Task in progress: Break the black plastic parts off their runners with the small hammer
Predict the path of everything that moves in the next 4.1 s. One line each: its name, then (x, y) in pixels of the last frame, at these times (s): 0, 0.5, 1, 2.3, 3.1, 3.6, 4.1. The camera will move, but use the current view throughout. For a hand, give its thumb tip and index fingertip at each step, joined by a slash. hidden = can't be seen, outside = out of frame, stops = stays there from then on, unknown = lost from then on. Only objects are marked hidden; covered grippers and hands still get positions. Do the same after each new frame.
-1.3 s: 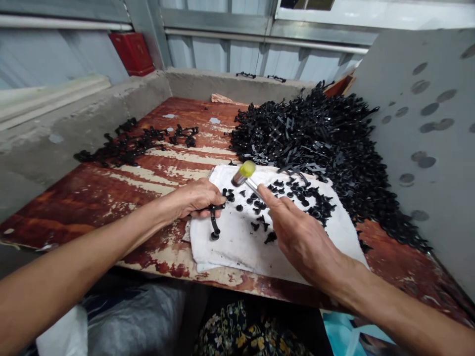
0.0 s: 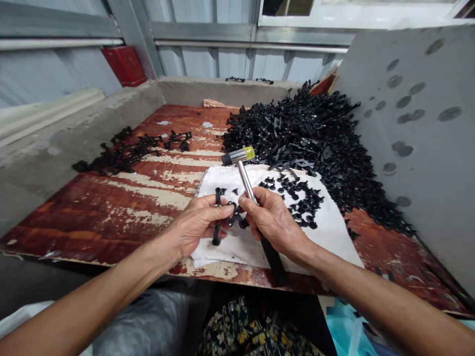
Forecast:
small hammer with yellow tip: (254, 205) (266, 208) (286, 223) (281, 228) (282, 228) (281, 229) (270, 208)
black plastic runner with parts: (224, 212) (220, 205) (220, 206) (221, 208) (220, 207) (220, 208) (219, 203)
left hand: (239, 209)/(230, 207) (228, 202)/(219, 198) (228, 201)/(218, 198) (230, 203)/(218, 201) (227, 202)/(221, 201) (228, 202)/(219, 200) (227, 200)/(220, 197)
right hand: (240, 197)/(244, 207) (251, 202)/(256, 210) (273, 223)/(274, 231) (273, 225)/(270, 234) (277, 225)/(265, 214) (277, 226)/(264, 216) (277, 218)/(258, 191)

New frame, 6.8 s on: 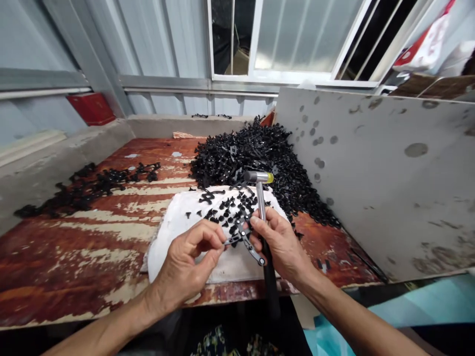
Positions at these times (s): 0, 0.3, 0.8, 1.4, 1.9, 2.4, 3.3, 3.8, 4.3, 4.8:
small hammer with yellow tip: (263, 227) (251, 238) (228, 255) (237, 247) (253, 250) (252, 250) (226, 221) (227, 220) (232, 216) (223, 220)
black plastic runner with parts: (244, 238) (227, 261) (207, 275) (189, 233) (192, 230) (193, 230) (192, 230) (192, 231) (193, 241) (194, 230)
left hand: (220, 247)/(217, 253) (216, 257)/(214, 253) (211, 262)/(212, 280) (195, 218)/(192, 230) (200, 217)/(195, 227) (200, 217)/(195, 227) (199, 218)/(195, 229) (200, 221)/(193, 230) (205, 228)/(196, 239) (197, 223)/(191, 226)
right hand: (249, 214)/(255, 220) (229, 239)/(241, 238) (208, 258)/(214, 253) (227, 242)/(230, 244) (244, 246)/(244, 244) (243, 247)/(243, 245) (239, 231)/(218, 209) (240, 231)/(217, 209) (218, 222)/(219, 221) (207, 217)/(212, 221)

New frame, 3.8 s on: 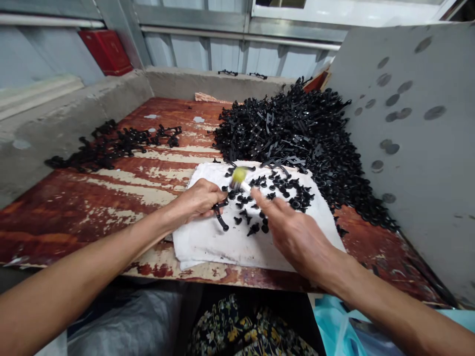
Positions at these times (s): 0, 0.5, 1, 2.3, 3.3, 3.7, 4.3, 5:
small hammer with yellow tip: (262, 202) (272, 199) (263, 203) (302, 217) (301, 221) (301, 223) (299, 224) (271, 198)
black plastic runner with parts: (218, 207) (223, 220) (225, 208) (225, 194) stops
left hand: (227, 198)/(220, 206) (236, 208)/(227, 219) (232, 201)/(220, 203) (233, 187)/(228, 186) stops
right hand: (277, 218)/(251, 188) (255, 203)/(254, 203) (242, 196)/(248, 202) (291, 214)/(288, 217) (290, 216)/(287, 220) (290, 219)/(287, 221) (288, 220)/(286, 222) (278, 208)/(260, 185)

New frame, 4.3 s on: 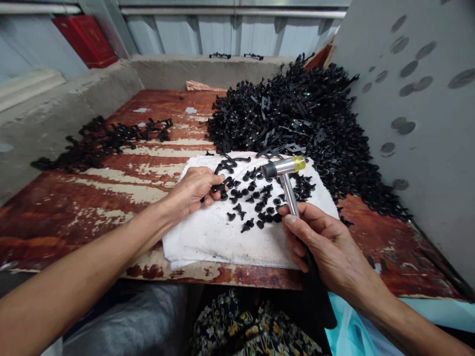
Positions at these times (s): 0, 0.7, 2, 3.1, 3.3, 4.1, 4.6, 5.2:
small hammer with yellow tip: (296, 219) (265, 190) (258, 191) (250, 199) (258, 195) (305, 229) (305, 229) (283, 210)
black plastic runner with parts: (216, 187) (218, 189) (217, 190) (231, 209) (227, 207) (218, 197) stops
left hand: (223, 179)/(219, 181) (224, 180)/(218, 182) (220, 187)/(216, 183) (236, 211)/(228, 222) (230, 199)/(220, 213) (224, 189)/(215, 200) stops
right hand: (282, 214)/(281, 216) (273, 201)/(253, 176) (273, 201)/(248, 176) (234, 198)/(238, 201) (245, 192)/(250, 197) (292, 226)/(294, 230) (292, 226)/(293, 231) (285, 216)/(269, 187)

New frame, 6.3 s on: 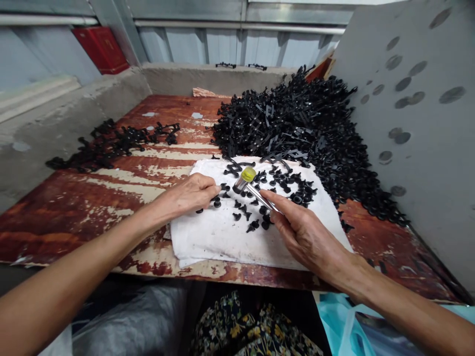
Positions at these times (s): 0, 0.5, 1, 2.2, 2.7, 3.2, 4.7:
small hammer with yellow tip: (272, 209) (276, 219) (275, 233) (274, 232) (256, 203) (249, 202) (270, 228)
black plastic runner with parts: (215, 196) (206, 201) stops
left hand: (219, 191)/(206, 203) (209, 195)/(196, 207) (213, 191)/(199, 205) (213, 196)/(199, 209) (209, 196)/(198, 207) (208, 194)/(198, 205) (210, 193)/(200, 209)
right hand: (275, 215)/(257, 192) (280, 225)/(262, 202) (280, 241)/(262, 217) (280, 241)/(264, 217) (263, 210)/(242, 187) (258, 210)/(237, 188) (279, 239)/(258, 209)

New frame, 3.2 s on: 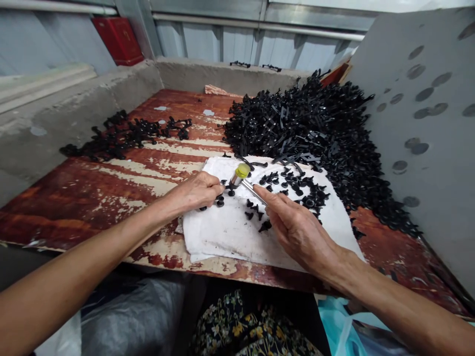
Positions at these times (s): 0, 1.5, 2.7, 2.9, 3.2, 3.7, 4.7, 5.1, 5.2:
small hammer with yellow tip: (265, 201) (287, 228) (288, 231) (273, 204) (268, 199) (266, 198) (277, 205) (307, 221) (299, 225)
black plastic runner with parts: (217, 196) (220, 197) (220, 198) (221, 197) (220, 198) (220, 198) (238, 213) (260, 210) (256, 216)
left hand: (221, 190)/(211, 200) (225, 189)/(214, 204) (223, 192)/(214, 206) (223, 193)/(214, 204) (222, 193)/(213, 204) (222, 192)/(213, 202) (245, 209)/(230, 221) (238, 206)/(229, 217) (244, 214)/(238, 224)
right hand: (274, 210)/(253, 186) (295, 240)/(276, 208) (293, 241)/(274, 211) (284, 217)/(264, 192) (278, 210)/(256, 184) (280, 210)/(256, 184) (263, 205)/(259, 205) (285, 216)/(291, 223) (283, 221)/(287, 228)

